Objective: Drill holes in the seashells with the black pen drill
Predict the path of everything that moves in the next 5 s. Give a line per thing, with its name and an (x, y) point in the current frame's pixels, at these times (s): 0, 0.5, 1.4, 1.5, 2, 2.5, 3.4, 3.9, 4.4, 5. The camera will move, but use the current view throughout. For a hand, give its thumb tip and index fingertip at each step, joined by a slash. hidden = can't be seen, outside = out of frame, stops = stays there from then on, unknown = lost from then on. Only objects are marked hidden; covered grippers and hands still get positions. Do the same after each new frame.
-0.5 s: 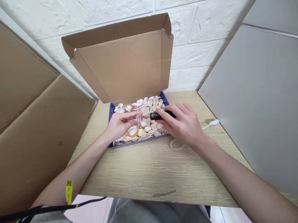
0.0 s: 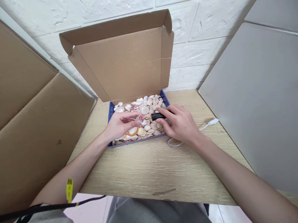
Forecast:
black pen drill with white cord: (160, 116) (160, 115) (159, 117) (159, 116) (157, 119) (153, 124) (155, 121) (154, 121) (154, 121) (159, 118)
left hand: (143, 123)/(144, 120) (143, 123)/(144, 118) (140, 122)/(144, 117) (140, 122)/(143, 116) (143, 124)/(144, 119) (143, 125)/(147, 119) (143, 124)/(145, 112) (144, 125)/(147, 115) (144, 123)/(147, 117) (140, 117)/(143, 111)
right hand: (158, 120)/(157, 109) (160, 118)/(158, 107) (156, 123)/(160, 112) (156, 124)/(159, 111) (158, 121)/(159, 114) (152, 128)/(157, 121) (153, 127)/(158, 119) (153, 127)/(156, 116) (154, 126)/(156, 117) (157, 122)/(160, 115)

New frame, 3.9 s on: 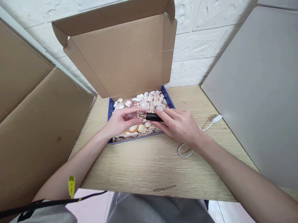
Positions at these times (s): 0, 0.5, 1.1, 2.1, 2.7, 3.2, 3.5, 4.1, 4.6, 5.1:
black pen drill with white cord: (155, 117) (155, 117) (159, 114) (158, 115) (159, 112) (160, 115) (159, 115) (160, 112) stops
left hand: (144, 121)/(147, 111) (144, 120)/(147, 114) (141, 114)/(143, 107) (140, 115)/(145, 109) (142, 117)/(147, 111) (144, 121)/(148, 118) stops
right hand: (154, 123)/(156, 112) (154, 123)/(156, 113) (158, 119)/(161, 111) (156, 121)/(159, 111) (160, 116)/(158, 106) (159, 119)/(159, 109) (160, 118)/(159, 111) (161, 115)/(162, 109) stops

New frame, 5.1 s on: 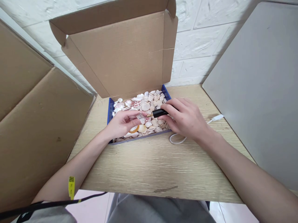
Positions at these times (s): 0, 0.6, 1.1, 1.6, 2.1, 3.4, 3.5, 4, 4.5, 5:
black pen drill with white cord: (161, 112) (159, 114) (162, 116) (159, 116) (158, 122) (157, 119) (161, 117) (161, 113) stops
small grayish seashell: (141, 118) (141, 119) (140, 118) (142, 121) (144, 123) (140, 114) (138, 112) (139, 114) stops
left hand: (144, 121)/(148, 117) (146, 122)/(149, 116) (145, 123)/(149, 116) (145, 124)/(149, 117) (146, 127)/(150, 122) (144, 118)/(146, 113) (142, 115)/(144, 110) (142, 117)/(145, 110) (142, 117)/(145, 110) (144, 119)/(148, 116)
right hand: (161, 116)/(162, 110) (166, 114)/(162, 112) (159, 119)/(162, 112) (162, 119)/(158, 111) (156, 125)/(159, 115) (155, 124)/(156, 114) (157, 122)/(158, 112) (159, 117)/(161, 108) (161, 115)/(161, 106) (160, 117)/(161, 106)

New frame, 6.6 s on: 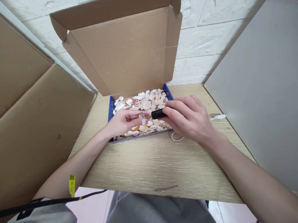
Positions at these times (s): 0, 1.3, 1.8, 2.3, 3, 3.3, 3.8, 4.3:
small grayish seashell: (142, 118) (143, 120) (141, 115) (142, 116) (140, 113) (139, 112) (142, 117) (141, 115)
left hand: (146, 121)/(150, 115) (145, 123)/(151, 118) (145, 117)/(149, 114) (146, 118)/(149, 115) (144, 116)/(147, 111) (144, 114)/(147, 110) (146, 119)/(150, 115) (145, 117)/(149, 113)
right hand: (163, 118)/(160, 111) (160, 119)/(164, 110) (159, 120)/(165, 116) (161, 120)/(163, 109) (161, 116)/(163, 109) (161, 118)/(160, 112) (160, 124)/(163, 115) (161, 120)/(161, 111)

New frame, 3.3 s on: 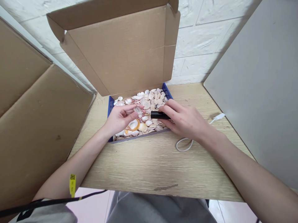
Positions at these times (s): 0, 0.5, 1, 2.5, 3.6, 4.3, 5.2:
small grayish seashell: (138, 111) (141, 116) (140, 115) (140, 114) (141, 116) (142, 118) (143, 120)
left hand: (143, 114)/(146, 110) (145, 119)/(149, 115) (145, 117)/(148, 113) (142, 116)/(147, 112) (144, 119)/(148, 114) (145, 121)/(150, 116) (146, 125)/(151, 116)
right hand: (161, 118)/(160, 112) (159, 124)/(163, 115) (160, 119)/(160, 111) (162, 115)/(163, 108) (161, 118)/(163, 108) (163, 115)/(162, 107) (157, 121)/(159, 115)

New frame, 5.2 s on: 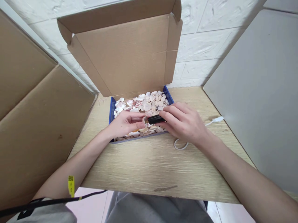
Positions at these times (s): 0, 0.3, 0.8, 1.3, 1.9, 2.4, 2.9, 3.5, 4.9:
black pen drill with white cord: (157, 119) (158, 121) (159, 123) (157, 119) (160, 112) (161, 112) (161, 112) (162, 111) (163, 117)
small grayish seashell: (145, 121) (145, 120) (145, 118) (144, 116) (139, 109) (139, 109) (139, 110) (143, 117) (141, 116)
left hand: (147, 126)/(152, 117) (147, 126)/(152, 117) (147, 124)/(151, 117) (146, 120)/(148, 111) (142, 113)/(144, 106) (141, 112)/(143, 104) (142, 113)/(144, 104) (146, 120)/(150, 114) (144, 120)/(148, 114)
right hand: (159, 123)/(160, 116) (157, 125)/(164, 121) (155, 128)/(157, 119) (156, 124)/(156, 112) (162, 117)/(162, 109) (163, 116)/(164, 109) (163, 117)/(164, 109) (167, 113)/(164, 106) (164, 118)/(167, 115)

